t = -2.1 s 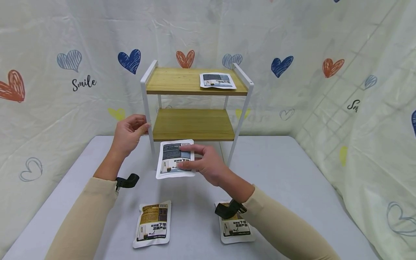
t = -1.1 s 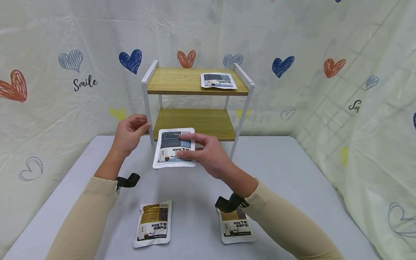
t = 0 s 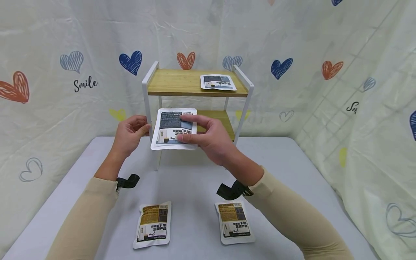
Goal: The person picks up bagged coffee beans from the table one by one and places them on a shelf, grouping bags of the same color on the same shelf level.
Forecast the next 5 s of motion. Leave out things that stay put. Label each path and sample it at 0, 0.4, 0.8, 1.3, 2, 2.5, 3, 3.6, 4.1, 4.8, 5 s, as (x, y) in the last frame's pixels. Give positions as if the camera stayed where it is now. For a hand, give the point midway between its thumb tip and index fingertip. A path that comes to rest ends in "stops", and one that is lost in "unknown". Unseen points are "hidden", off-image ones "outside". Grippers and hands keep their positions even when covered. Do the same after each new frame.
blue and white coffee bag: (175, 129) (173, 119) (173, 111) (172, 105) (171, 98) (172, 95) (171, 91) (171, 88) (171, 86) (172, 83) (173, 83)
right hand: (185, 127) (184, 118) (183, 108) (181, 102) (180, 99) (180, 96) (179, 93) (180, 91) stops

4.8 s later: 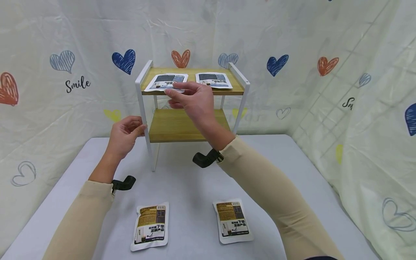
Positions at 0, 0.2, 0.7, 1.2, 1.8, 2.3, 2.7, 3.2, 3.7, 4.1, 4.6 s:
right hand: (174, 87) (173, 86) (173, 86) (174, 87) (174, 86) (175, 86) (176, 86) (182, 98) (191, 119) (200, 138) (214, 154)

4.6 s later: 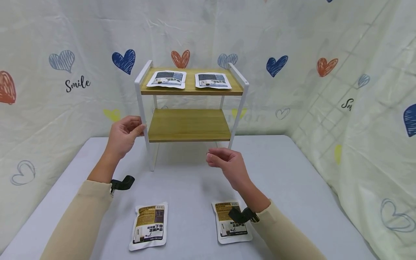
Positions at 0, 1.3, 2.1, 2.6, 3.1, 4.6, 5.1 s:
right hand: (213, 154) (232, 187) (238, 205) (236, 212) (234, 215) (231, 215) (230, 213)

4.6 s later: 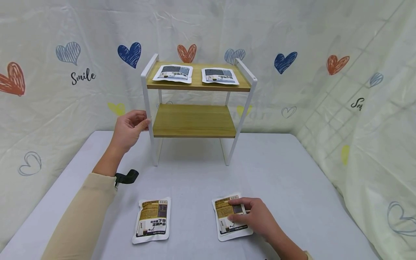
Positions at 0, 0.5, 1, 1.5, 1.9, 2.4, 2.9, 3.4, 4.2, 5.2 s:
brown and white coffee bag: (232, 217) (231, 216) (230, 212) (226, 209) (225, 204) (222, 197) (220, 192) (219, 186) (218, 181) (217, 172)
right hand: (234, 213) (234, 211) (233, 207) (230, 203) (229, 198) (227, 192) (225, 187) (224, 182) (223, 176) (223, 168)

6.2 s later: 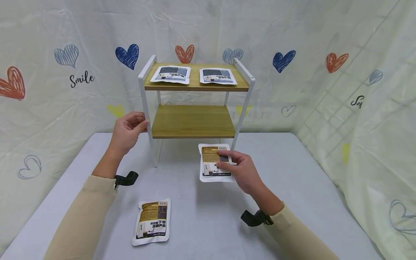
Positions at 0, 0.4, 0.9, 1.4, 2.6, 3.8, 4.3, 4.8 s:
brown and white coffee bag: (216, 162) (216, 158) (218, 153) (218, 150) (216, 143) (216, 140) (216, 138) (216, 135)
right hand: (223, 159) (223, 155) (225, 150) (225, 147) (223, 143) (223, 145) (223, 142) (224, 140)

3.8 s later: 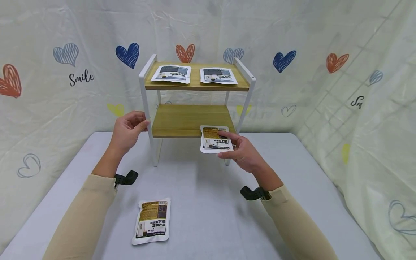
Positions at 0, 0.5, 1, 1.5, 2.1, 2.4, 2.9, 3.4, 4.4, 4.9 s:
brown and white coffee bag: (216, 139) (216, 138) (216, 135) (216, 133) (216, 130) (215, 129) (215, 127) (215, 126) (214, 123) (213, 123)
right hand: (224, 144) (223, 142) (224, 140) (224, 138) (225, 137) (224, 136) (225, 134) stops

